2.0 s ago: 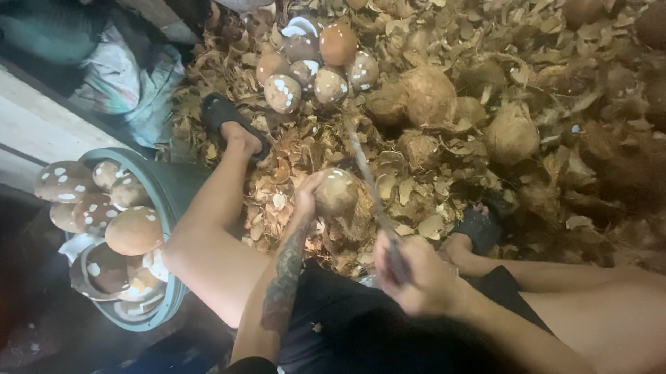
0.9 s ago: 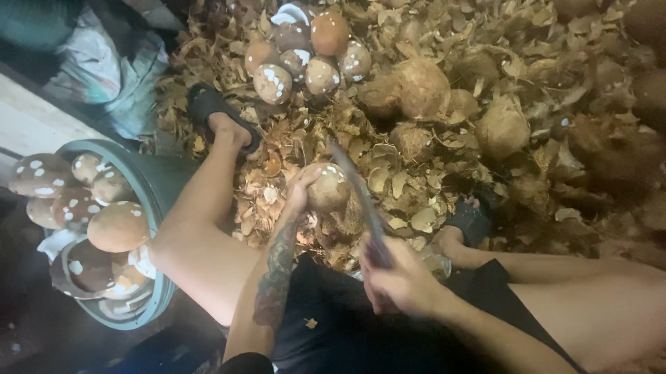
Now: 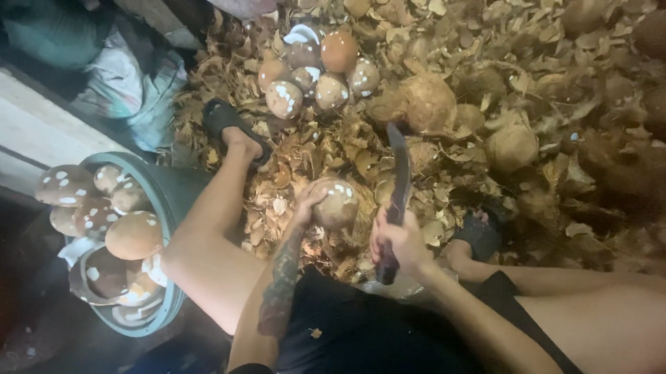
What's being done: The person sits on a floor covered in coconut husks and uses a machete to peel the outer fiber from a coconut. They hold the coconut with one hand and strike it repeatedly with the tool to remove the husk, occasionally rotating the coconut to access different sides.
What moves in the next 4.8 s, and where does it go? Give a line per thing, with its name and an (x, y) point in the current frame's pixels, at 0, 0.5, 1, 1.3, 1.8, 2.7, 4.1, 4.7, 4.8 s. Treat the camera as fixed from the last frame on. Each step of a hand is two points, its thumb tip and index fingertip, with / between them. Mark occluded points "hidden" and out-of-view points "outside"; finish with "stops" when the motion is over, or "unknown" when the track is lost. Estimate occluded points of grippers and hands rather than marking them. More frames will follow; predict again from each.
small coconut with white patches: (336, 204) (341, 192) (339, 192) (338, 189) (336, 189) (339, 194) (339, 194) (335, 189) (335, 189)
machete with dark handle: (399, 197) (372, 227) (367, 243) (487, 324) (365, 235) (493, 207) (373, 227) (361, 225) (381, 200)
left hand: (332, 189)/(332, 175) (335, 189)/(328, 170) (333, 182)/(326, 166) (323, 177)/(321, 171) (323, 177)/(325, 168) (327, 181)/(329, 171) (335, 178)/(329, 171) (322, 175)/(323, 172) (320, 174)/(321, 173)
right hand: (377, 234)/(384, 232) (379, 263)/(382, 259) (361, 262)/(357, 259) (386, 281)/(390, 278) (356, 259)/(364, 258) (420, 270)/(435, 262) (374, 260)/(376, 254) (352, 253)/(356, 258) (368, 271)/(371, 266)

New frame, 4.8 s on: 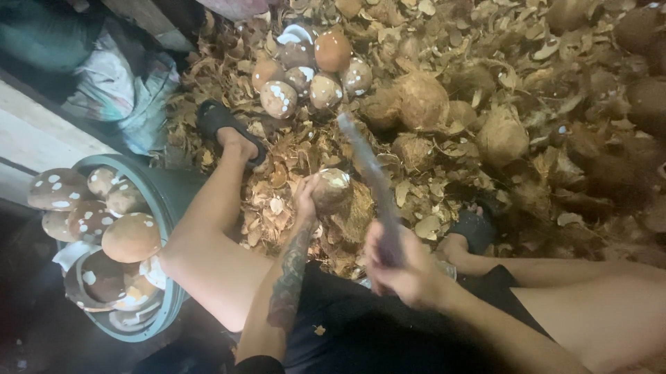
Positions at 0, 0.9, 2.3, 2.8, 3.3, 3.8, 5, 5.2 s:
machete with dark handle: (380, 197) (360, 229) (480, 242) (353, 227) (365, 209) (365, 223) (361, 225) (368, 230)
left hand: (316, 176)/(317, 176) (328, 177)/(319, 170) (314, 181)/(319, 178) (306, 181)/(314, 181) (303, 182)/(310, 185) (315, 174)/(320, 180) (306, 179)/(311, 182) (307, 185)/(310, 186)
right hand: (369, 267)/(373, 262) (351, 249)/(359, 251) (399, 271)/(404, 273) (355, 255)/(358, 247) (365, 264)/(372, 264) (368, 255)/(374, 253) (372, 233)/(379, 245) (368, 251)/(373, 253)

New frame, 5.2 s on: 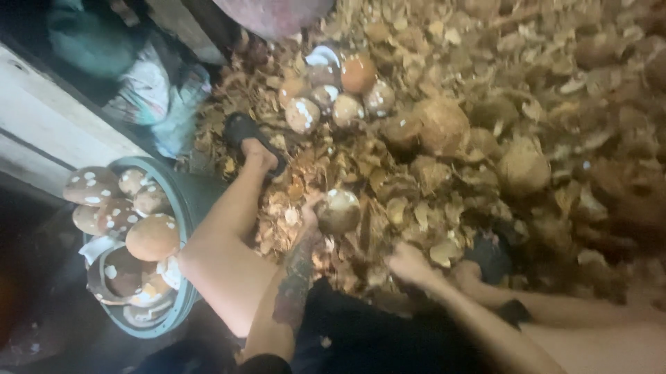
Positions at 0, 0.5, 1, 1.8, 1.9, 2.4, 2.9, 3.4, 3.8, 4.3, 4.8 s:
machete with dark handle: (379, 245) (431, 297) (365, 217) (368, 229) (384, 216) (549, 296) (385, 237) (378, 251) (389, 239) (459, 306) (395, 231)
left hand: (321, 197)/(324, 198) (320, 197)/(324, 199) (313, 202)/(324, 200) (311, 207)/(320, 208) (307, 204)/(315, 202) (331, 196)/(334, 193) (330, 192)/(334, 192) (334, 197)/(336, 194) (326, 200)/(329, 198) stops
right hand: (378, 266)/(383, 268) (382, 279)/(386, 274) (372, 272)/(369, 286) (351, 231)/(356, 239) (361, 234)/(366, 239) (440, 305)/(426, 291) (373, 261)/(381, 271) (381, 276)/(387, 275) (384, 244)/(385, 242) (394, 280)/(389, 273) (381, 256)/(382, 257)

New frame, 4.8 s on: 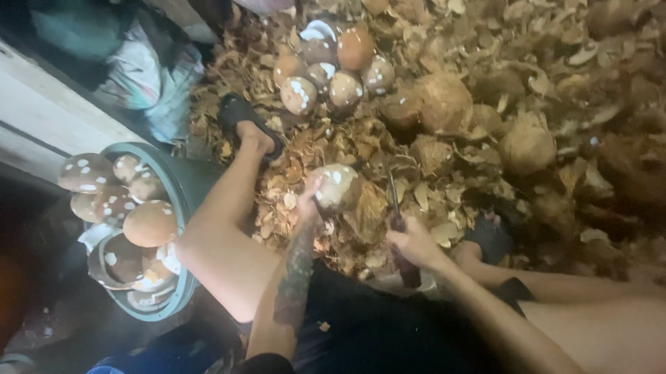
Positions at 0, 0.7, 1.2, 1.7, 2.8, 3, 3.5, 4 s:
machete with dark handle: (396, 216) (382, 231) (486, 293) (375, 227) (392, 221) (451, 246) (380, 213) (372, 219)
left hand: (325, 181)/(329, 181) (342, 176)/(347, 172) (324, 175)/(335, 182) (337, 179)/(337, 177) (332, 184)/(338, 175) (327, 183)/(332, 178) (332, 177)/(333, 180) (326, 174)/(328, 180)
right hand: (382, 242)/(382, 243) (387, 261)/(395, 262) (390, 266)/(395, 265) (372, 253)/(372, 250) (386, 257)/(386, 255) (391, 269)/(396, 269) (382, 258)/(381, 256) (365, 250)/(368, 243)

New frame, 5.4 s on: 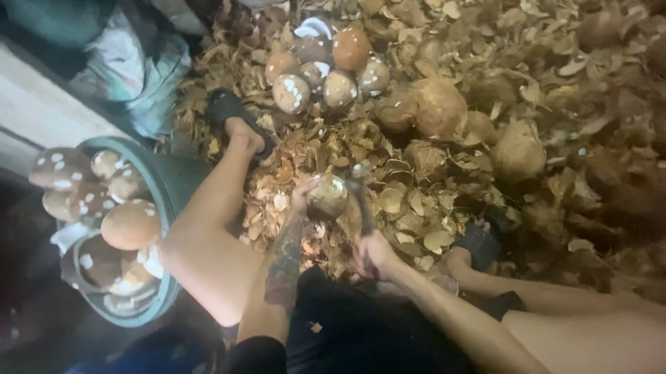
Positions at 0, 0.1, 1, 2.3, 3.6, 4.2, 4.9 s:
small coconut with white patches: (327, 196) (331, 190) (334, 195) (344, 191) (340, 187) (337, 190) (333, 191)
machete with dark handle: (365, 216) (367, 214) (405, 200) (375, 224) (518, 291) (451, 219) (401, 191)
left hand: (320, 179)/(321, 175) (326, 184)/(329, 180) (334, 180)/(335, 171) (339, 182)/(341, 165) (335, 175)/(329, 167) (332, 177)/(329, 172) (320, 175)/(327, 174)
right hand: (364, 243)/(362, 245) (363, 219)/(367, 222) (386, 264)/(385, 257) (373, 260)/(372, 241) (395, 265)/(397, 271) (391, 263)/(392, 261) (380, 269)/(377, 265)

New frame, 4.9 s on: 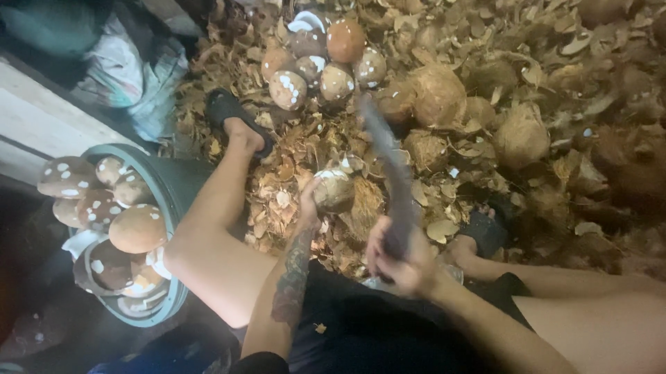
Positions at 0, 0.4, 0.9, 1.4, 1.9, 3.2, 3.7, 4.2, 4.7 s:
machete with dark handle: (395, 187) (367, 223) (399, 204) (448, 304) (358, 229) (539, 345) (385, 202) (367, 226) (364, 235)
right hand: (380, 265)/(377, 262) (373, 261)/(370, 257) (376, 221)/(380, 225) (399, 286)/(396, 265) (350, 258)/(359, 260) (405, 293)/(415, 296) (366, 260)/(368, 260) (368, 263)/(369, 254) (352, 256)/(355, 260)

